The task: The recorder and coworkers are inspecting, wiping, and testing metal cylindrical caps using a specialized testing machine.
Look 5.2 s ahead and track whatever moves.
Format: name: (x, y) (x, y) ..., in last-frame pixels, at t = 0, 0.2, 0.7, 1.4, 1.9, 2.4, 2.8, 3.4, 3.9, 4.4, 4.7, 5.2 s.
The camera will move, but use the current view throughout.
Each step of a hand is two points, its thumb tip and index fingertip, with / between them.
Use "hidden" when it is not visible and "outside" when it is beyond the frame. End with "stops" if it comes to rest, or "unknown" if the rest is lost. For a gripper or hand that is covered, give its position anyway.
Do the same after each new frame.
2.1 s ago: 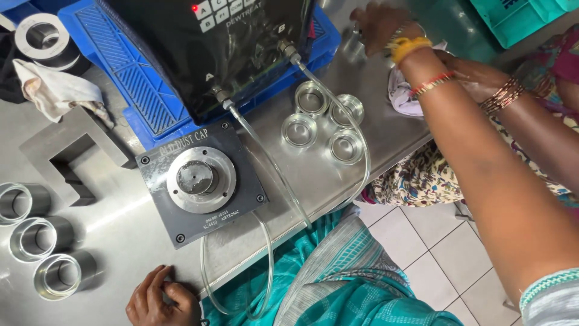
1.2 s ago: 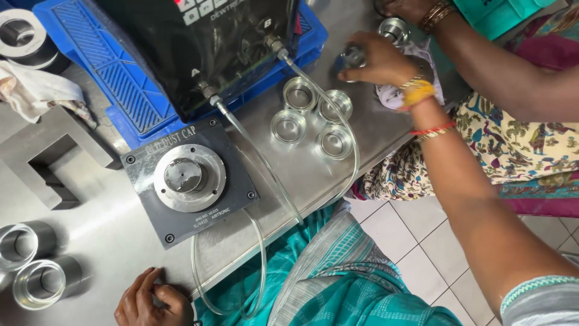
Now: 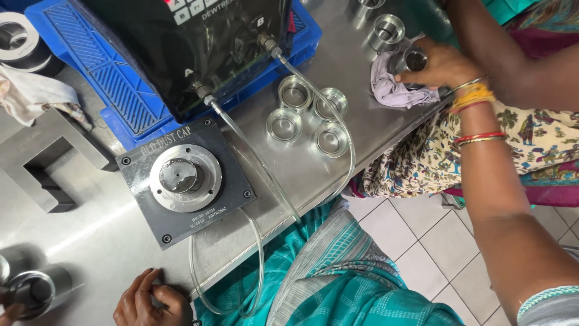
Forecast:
shiny metal cylindrical cap: (412, 62) (408, 64) (195, 141) (176, 164) (173, 160) (175, 167) (173, 173) (44, 182) (74, 187) (43, 168) (45, 172) outside
shiny metal cylindrical cap: (331, 139) (331, 139) (331, 139) (331, 139) (319, 134) (324, 142) (373, 111) (152, 168) (163, 165) (164, 159) stops
shiny metal cylindrical cap: (329, 103) (329, 103) (329, 103) (329, 103) (329, 103) (329, 103) (329, 103) (329, 103) (329, 103) (329, 103) (329, 103) (299, 156)
left hand: (157, 290)/(156, 276) (150, 287)/(153, 276) (145, 285)/(145, 272) (121, 280)/(112, 268) (217, 169)/(130, 135) (213, 173)/(130, 143) (212, 179)/(135, 144) (105, 170)/outside (119, 187)/(88, 181) (83, 183)/(74, 161) (102, 163)/(74, 172) (82, 236)/(37, 211)
right hand: (399, 80)/(415, 50) (398, 73)/(417, 41) (188, 185)/(150, 130) (281, 100)/(292, 68) (312, 156)/(318, 117) (308, 157)/(322, 114) (346, 127)/(374, 87) (148, 197)/(115, 146) (154, 199)/(143, 140) (251, 167)/(249, 137) (300, 154)/(307, 138) (277, 184)/(284, 143)

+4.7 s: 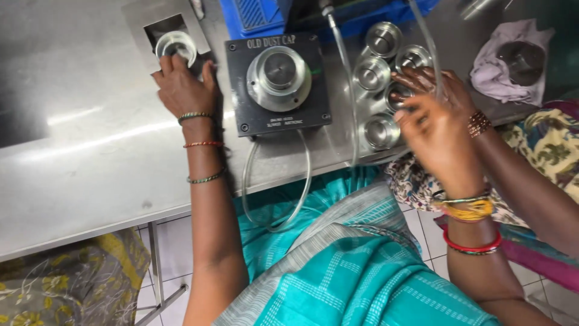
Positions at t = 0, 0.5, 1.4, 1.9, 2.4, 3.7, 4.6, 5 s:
shiny metal cylindrical cap: (175, 49) (79, 150) stops
shiny metal cylindrical cap: (279, 69) (279, 69) (264, 36) (193, 81) (178, 48) (119, 133) stops
shiny metal cylindrical cap: (381, 132) (380, 127) (353, 69) (281, 74) (286, 73) (294, 77) (180, 71) (188, 73)
shiny metal cylindrical cap: (401, 97) (401, 97) (401, 97) (401, 97) hidden (401, 95) (286, 72) (293, 75)
left hand: (208, 65)/(185, 65) (184, 116)/(164, 77) (301, 70)/outside (219, 99)/(183, 63) (187, 74)/(192, 69) (317, 102)/(274, 38) (212, 83)/(164, 42) (219, 97)/(195, 75)
right hand: (399, 113)/(409, 101) (355, 140)/(378, 102) (328, 98)/(340, 33) (270, 113)/(265, 45) (380, 87)/(392, 48) (385, 110)/(419, 61) (279, 105)/(261, 41) (288, 106)/(291, 26)

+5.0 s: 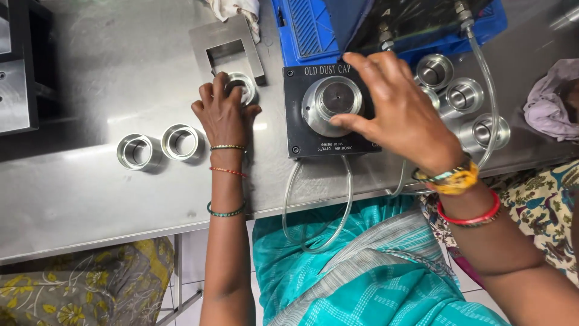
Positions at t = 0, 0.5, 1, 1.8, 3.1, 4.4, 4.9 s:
shiny metal cylindrical cap: (239, 90) (230, 64) (235, 142) (192, 168) stops
shiny metal cylindrical cap: (337, 98) (332, 96) (332, 96) (336, 105) (235, 66) (196, 128) (196, 128)
shiny metal cylindrical cap: (428, 99) (428, 99) (429, 106) (457, 114) (340, 98) (348, 103) (348, 84)
shiny metal cylindrical cap: (464, 95) (464, 95) (464, 95) (464, 95) (464, 95) (423, 129) (422, 99)
left hand: (261, 112)/(243, 91) (255, 81)/(241, 77) (257, 142)/(225, 134) (356, 129)/(335, 73) (242, 87)/(244, 80) (368, 124)/(332, 74) (364, 114)/(335, 50)
right hand: (336, 129)/(349, 57) (443, 107)/(450, 93) (408, 137)/(422, 114) (441, 120)/(457, 91) (360, 125)/(365, 96) (400, 138)/(426, 111) (397, 119)/(420, 68)

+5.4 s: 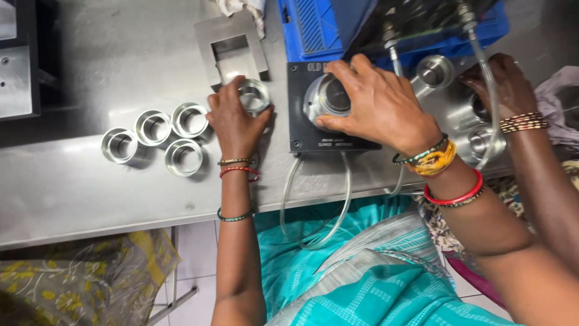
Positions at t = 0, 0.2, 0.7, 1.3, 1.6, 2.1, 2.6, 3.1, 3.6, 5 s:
shiny metal cylindrical cap: (252, 96) (251, 89) (238, 62) (244, 109) (220, 125) (206, 136) stops
shiny metal cylindrical cap: (333, 95) (345, 86) (345, 86) (345, 86) (345, 86) (353, 91) (349, 85) (253, 61) (251, 79) (215, 100)
shiny metal cylindrical cap: (434, 72) (434, 72) (434, 72) (433, 60) (417, 119) (408, 126) (451, 103) (352, 84) (341, 81) (341, 81)
shiny metal cylindrical cap: (485, 143) (485, 143) (485, 143) (485, 143) (485, 143) (485, 143) (485, 143) (485, 143) (485, 143) (423, 132)
left hand: (269, 109)/(240, 76) (271, 112)/(251, 81) (244, 83)/(248, 71) (266, 115)/(239, 108) (236, 130)/(222, 124) (368, 101)/(338, 59) (359, 112)/(334, 51) (283, 78)/(245, 39) (261, 105)/(252, 85) (237, 103)/(197, 97)
right hand: (321, 125)/(331, 66) (336, 118)/(366, 37) (407, 121)/(419, 97) (409, 95)/(425, 75) (397, 130)/(425, 88) (388, 139)/(403, 106) (437, 105)/(450, 72) (337, 110)/(344, 52) (354, 118)/(367, 61) (404, 145)/(436, 108)

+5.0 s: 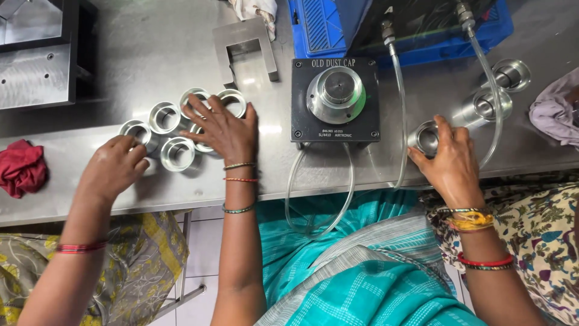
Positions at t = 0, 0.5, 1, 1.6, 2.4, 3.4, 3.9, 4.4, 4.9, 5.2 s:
shiny metal cylindrical cap: (204, 136) (162, 128) (152, 133) (152, 133) (152, 133) (152, 133) (152, 133) (152, 133) hidden hidden
shiny metal cylindrical cap: (230, 104) (153, 93) (137, 92) (137, 92) (137, 92) hidden hidden hidden hidden hidden
shiny metal cylindrical cap: (338, 87) (338, 87) (351, 94) (269, 49) (245, 65) (199, 116) (191, 124) stops
shiny metal cylindrical cap: (428, 139) (423, 136) (454, 118) (362, 82) (338, 87) (338, 87) (343, 97) (300, 39) (265, 102) (251, 72)
shiny metal cylindrical cap: (491, 103) (491, 103) (491, 103) (491, 103) (491, 103) (428, 140) (445, 123) (380, 82) (330, 90) (336, 88)
shiny metal cylindrical cap: (512, 75) (512, 75) (512, 75) (512, 75) (512, 75) (512, 75) (512, 75) (512, 75) (512, 75) (493, 82)
left hand: (250, 107)/(214, 101) (198, 101)/(177, 78) (357, 126)/(344, 63) (305, 68)/(254, 20) (253, 87)/(256, 77) (229, 123)/(219, 95) (360, 114)/(340, 57) (332, 69)/(292, 2) (281, 120)/(260, 84) (266, 98)/(260, 92)
right hand: (410, 151)/(442, 116) (409, 145)/(441, 113) (435, 122)/(462, 100) (343, 100)/(363, 44) (383, 119)/(401, 82) (406, 149)/(440, 113) (426, 127)/(443, 110) (362, 101)/(384, 49) (320, 119)/(332, 64) (406, 82)/(418, 66)

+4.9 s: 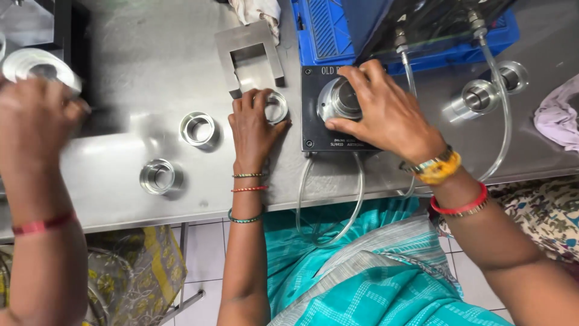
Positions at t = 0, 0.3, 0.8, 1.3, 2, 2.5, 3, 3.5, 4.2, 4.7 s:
shiny metal cylindrical cap: (272, 107) (258, 77) (250, 70) (241, 122) (178, 136) hidden hidden hidden hidden hidden
shiny metal cylindrical cap: (344, 97) (351, 96) (351, 96) (351, 96) (362, 105) (286, 57) (269, 96) (252, 69) (221, 129) (199, 142)
shiny metal cylindrical cap: (479, 95) (476, 95) (473, 96) (428, 128) (468, 115) (369, 99) (350, 100) (348, 97) (348, 97) (350, 107)
shiny metal cylindrical cap: (510, 77) (510, 77) (510, 77) (510, 77) (510, 77) (510, 77) (510, 77) (510, 77) (507, 82) (415, 137)
left hand: (287, 125)/(267, 89) (271, 102)/(265, 96) (281, 89)/(258, 76) (263, 124)/(241, 116) (375, 126)/(353, 69) (314, 75)/(277, 26) (286, 115)/(264, 80) (257, 89)/(260, 74) (247, 129)/(247, 111) (362, 127)/(347, 64)
right hand: (332, 126)/(345, 71) (420, 89)/(432, 73) (443, 127)/(473, 106) (409, 138)/(443, 110) (449, 122)/(477, 94) (349, 121)/(371, 68) (339, 132)/(356, 74) (412, 118)/(422, 98) (458, 105)/(495, 86) (388, 148)/(414, 120)

